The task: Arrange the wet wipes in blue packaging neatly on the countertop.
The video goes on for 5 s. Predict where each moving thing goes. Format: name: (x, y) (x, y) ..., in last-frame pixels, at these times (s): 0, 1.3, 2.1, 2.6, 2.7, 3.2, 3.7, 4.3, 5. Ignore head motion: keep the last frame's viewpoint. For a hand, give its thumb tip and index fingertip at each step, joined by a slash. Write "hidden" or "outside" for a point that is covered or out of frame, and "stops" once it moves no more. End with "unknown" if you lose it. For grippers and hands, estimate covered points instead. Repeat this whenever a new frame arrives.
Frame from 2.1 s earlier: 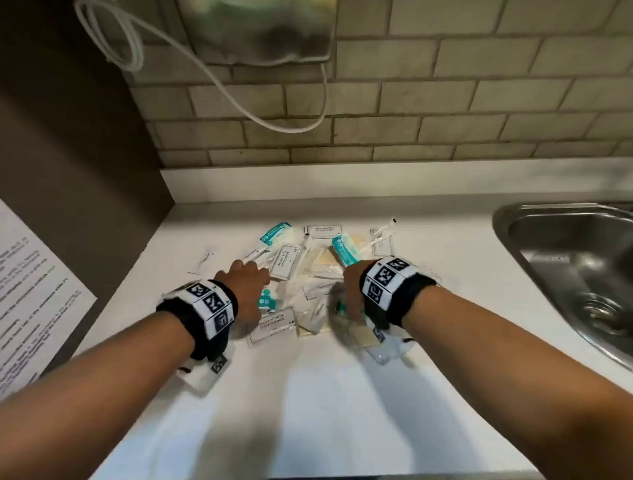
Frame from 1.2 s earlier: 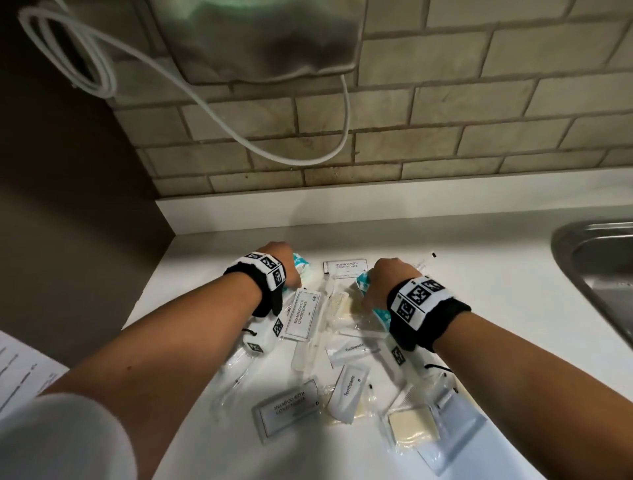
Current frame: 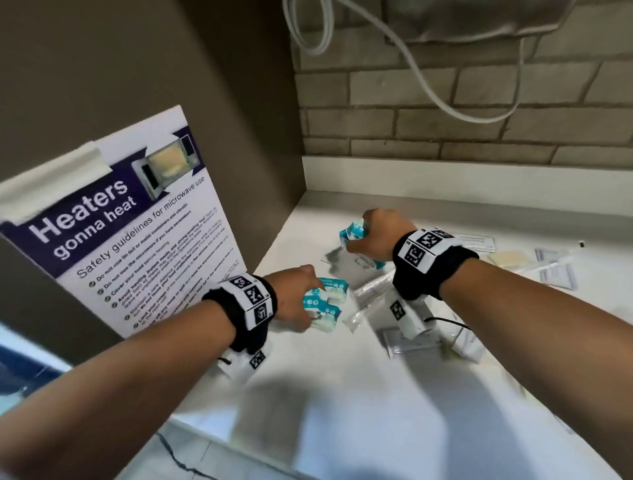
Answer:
blue wet wipes pack: (318, 301) (315, 286) stops
blue wet wipes pack: (323, 316) (305, 308) stops
blue wet wipes pack: (352, 235) (371, 217) (357, 208) (332, 221) (326, 232) (325, 242) (330, 236) stops
blue wet wipes pack: (376, 261) hidden (375, 197) (367, 190) (357, 200) (323, 216) stops
left hand: (309, 326)/(316, 305) (338, 255)/(330, 245) (353, 198)/(353, 211) (318, 206)/(324, 209) (313, 217)/(318, 221) (324, 251)/(314, 234) (332, 244)/(308, 226) stops
right hand: (344, 246)/(367, 239) (366, 228)/(384, 221) (360, 220)/(373, 195) (361, 204)/(382, 192) (356, 216)/(373, 201) (327, 229)/(330, 215) (337, 228)/(333, 220) (337, 228)/(333, 220) (337, 226)/(332, 215)

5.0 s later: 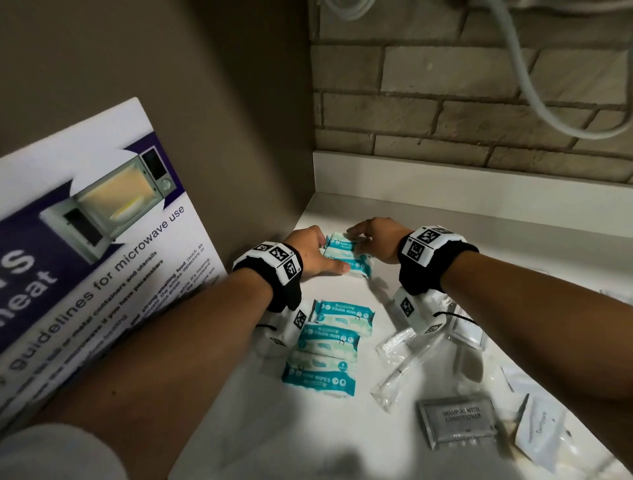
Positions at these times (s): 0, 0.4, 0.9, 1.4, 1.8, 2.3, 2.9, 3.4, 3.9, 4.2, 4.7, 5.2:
blue wet wipes pack: (343, 317) (350, 312) (340, 308) (346, 275) (350, 276) (365, 259) (348, 286) (341, 285) (332, 277) (334, 278) (329, 277) (337, 281)
blue wet wipes pack: (328, 341) (328, 341) (328, 341) (328, 341) (336, 325) (322, 285) (325, 317) (327, 313) (334, 315) (338, 310) (322, 318) (327, 308)
blue wet wipes pack: (319, 376) (319, 376) (319, 376) (319, 376) (319, 376) (319, 376) (319, 376) (319, 376) (319, 376) (319, 376) (319, 376) (316, 342)
blue wet wipes pack: (352, 262) (340, 266) stops
blue wet wipes pack: (341, 243) (348, 263) stops
left hand: (349, 268)/(324, 245) (347, 320)/(326, 289) (313, 396)/(331, 309) (319, 387)/(323, 305) (336, 336)/(324, 312) (320, 302)/(317, 277) (334, 307)/(309, 285) (319, 334)/(312, 284) (329, 334)/(312, 300) (334, 324)/(315, 293) (318, 285)/(318, 273) (335, 280)/(341, 248)
right hand: (356, 248)/(349, 231) (354, 304)/(346, 297) (359, 335)/(349, 302) (367, 303)/(361, 264) (371, 301)/(364, 264) (384, 286)/(382, 253) (347, 274)/(343, 261) (363, 306)/(347, 280) (343, 299)/(335, 273) (347, 290)/(336, 270) (324, 355)/(319, 337) (328, 364)/(321, 322)

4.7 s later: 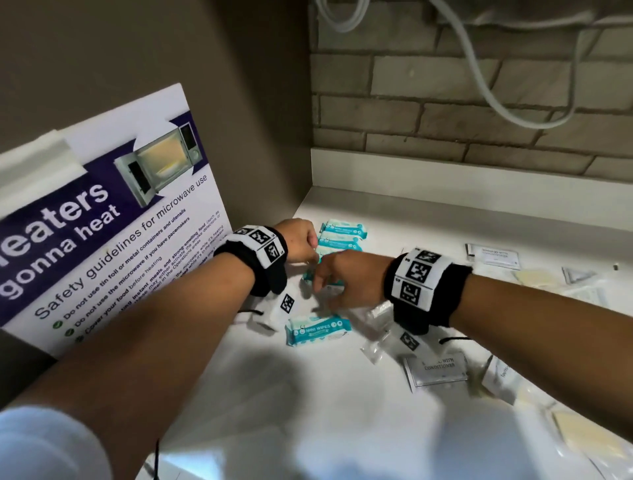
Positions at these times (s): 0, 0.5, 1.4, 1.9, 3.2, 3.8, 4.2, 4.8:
blue wet wipes pack: (318, 329) (313, 306) (321, 298) stops
left hand: (315, 260)/(315, 248) (330, 256)/(335, 231) (323, 232)/(320, 231) (325, 239)/(325, 228) (319, 236)/(332, 234) (321, 237)/(328, 233) (324, 253)/(319, 237) (322, 252)/(318, 238)
right hand: (320, 311)/(316, 298) (323, 324)/(318, 291) (352, 236)/(359, 215) (357, 242)/(358, 230) (331, 276)/(341, 280) (330, 276)/(340, 280) (321, 291)/(333, 288) (316, 289)/(316, 281)

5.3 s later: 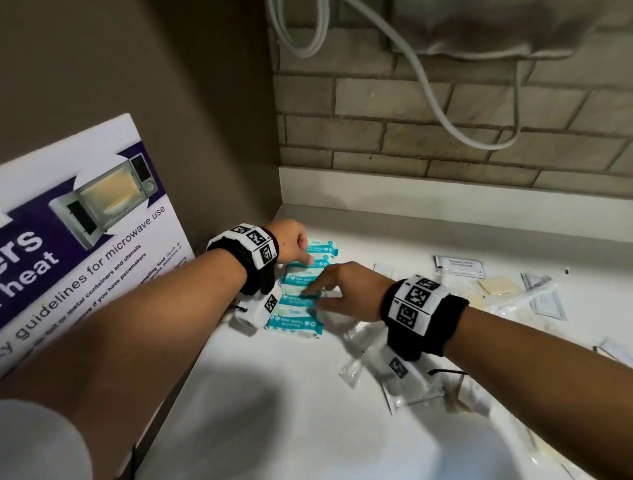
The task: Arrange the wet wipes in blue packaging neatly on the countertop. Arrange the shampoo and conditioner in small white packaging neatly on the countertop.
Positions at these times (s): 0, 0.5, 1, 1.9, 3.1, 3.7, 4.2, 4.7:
white shampoo sachet: (460, 266) (453, 262) (454, 259) (492, 327) (583, 432) (611, 409) (601, 417) outside
white shampoo sachets: (413, 393) (413, 393) (413, 393) (429, 389) (522, 327) (577, 343) (555, 343) (551, 337)
white shampoo sachet: hidden (601, 457) (601, 457) (601, 457) (601, 457) (601, 457) (588, 450) hidden
left hand: (313, 262)/(304, 250) (431, 306)/(395, 290) (413, 291)/(410, 279) (432, 422)/(414, 365) (526, 339)/(513, 319) (575, 354)/(589, 330) (563, 351)/(559, 312) (601, 288)/(561, 300)
right hand: (316, 303)/(306, 292) (467, 266)/(457, 248) (464, 270)/(466, 262) (488, 336)/(475, 308) (597, 438)/(608, 433) outside (632, 448)/(612, 443) outside

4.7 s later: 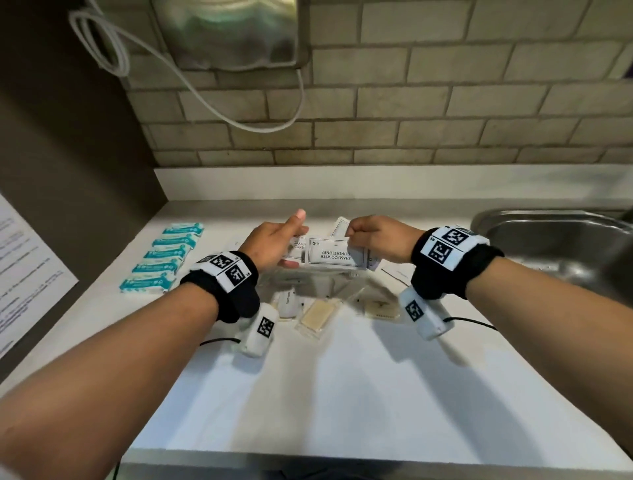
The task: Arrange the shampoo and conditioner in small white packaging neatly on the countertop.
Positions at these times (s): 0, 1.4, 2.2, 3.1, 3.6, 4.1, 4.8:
white shampoo sachet: (334, 252) (339, 224) hidden hidden hidden hidden hidden
white shampoo sachets: (297, 251) (313, 202) (329, 219) (322, 223) (304, 229) (261, 231) (183, 215)
white shampoo sachet: (353, 242) (353, 242) (353, 242) (361, 225) (348, 189) (273, 226) hidden
left hand: (304, 209)/(309, 228) (301, 202)/(306, 194) (315, 209)/(326, 194) (312, 212)/(321, 205) (295, 214)/(301, 210) (257, 192)/(267, 204) (166, 214)/(171, 200)
right hand: (352, 240)/(353, 249) (339, 212)/(328, 219) (332, 210)/(329, 204) (361, 253)/(366, 248) (348, 184)/(346, 183) (257, 211)/(257, 202) (205, 274)/(212, 238)

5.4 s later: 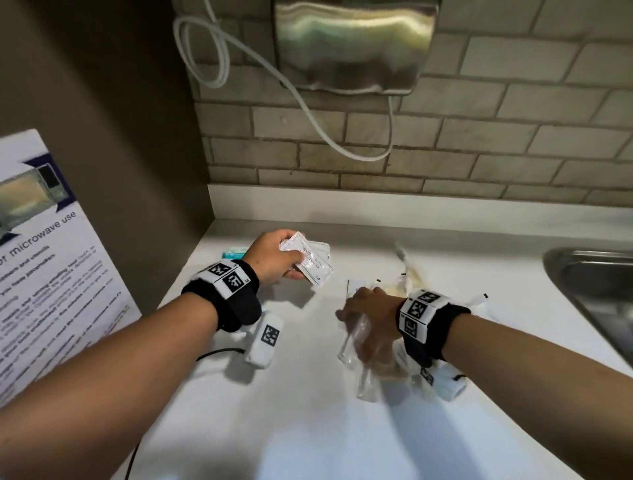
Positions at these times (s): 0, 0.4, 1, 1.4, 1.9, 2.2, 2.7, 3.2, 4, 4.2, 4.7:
white shampoo sachets: (309, 257) (329, 272) (306, 302) (309, 307) (311, 310) (308, 310) (307, 290) (308, 258) stops
clear-wrapped toothbrush packets: (360, 354) (371, 374) stops
left hand: (299, 259)/(305, 242) (320, 274)/(325, 253) (302, 306)/(307, 294) (306, 318)/(302, 305) (303, 312)/(301, 298) (292, 309)/(298, 292) (291, 285)/(297, 270) (293, 251)/(292, 241) (303, 274)/(303, 248) (297, 272)/(302, 261) (298, 272)/(303, 253)
right hand: (361, 358)/(340, 314) (334, 301)/(354, 248) (315, 311)/(321, 296) (309, 321)/(318, 304) (320, 313)/(325, 309) (325, 309)/(323, 307) (320, 290)/(323, 284) (318, 257)/(324, 260) (319, 273)/(317, 253) (319, 275)/(319, 264) (318, 272)/(314, 250)

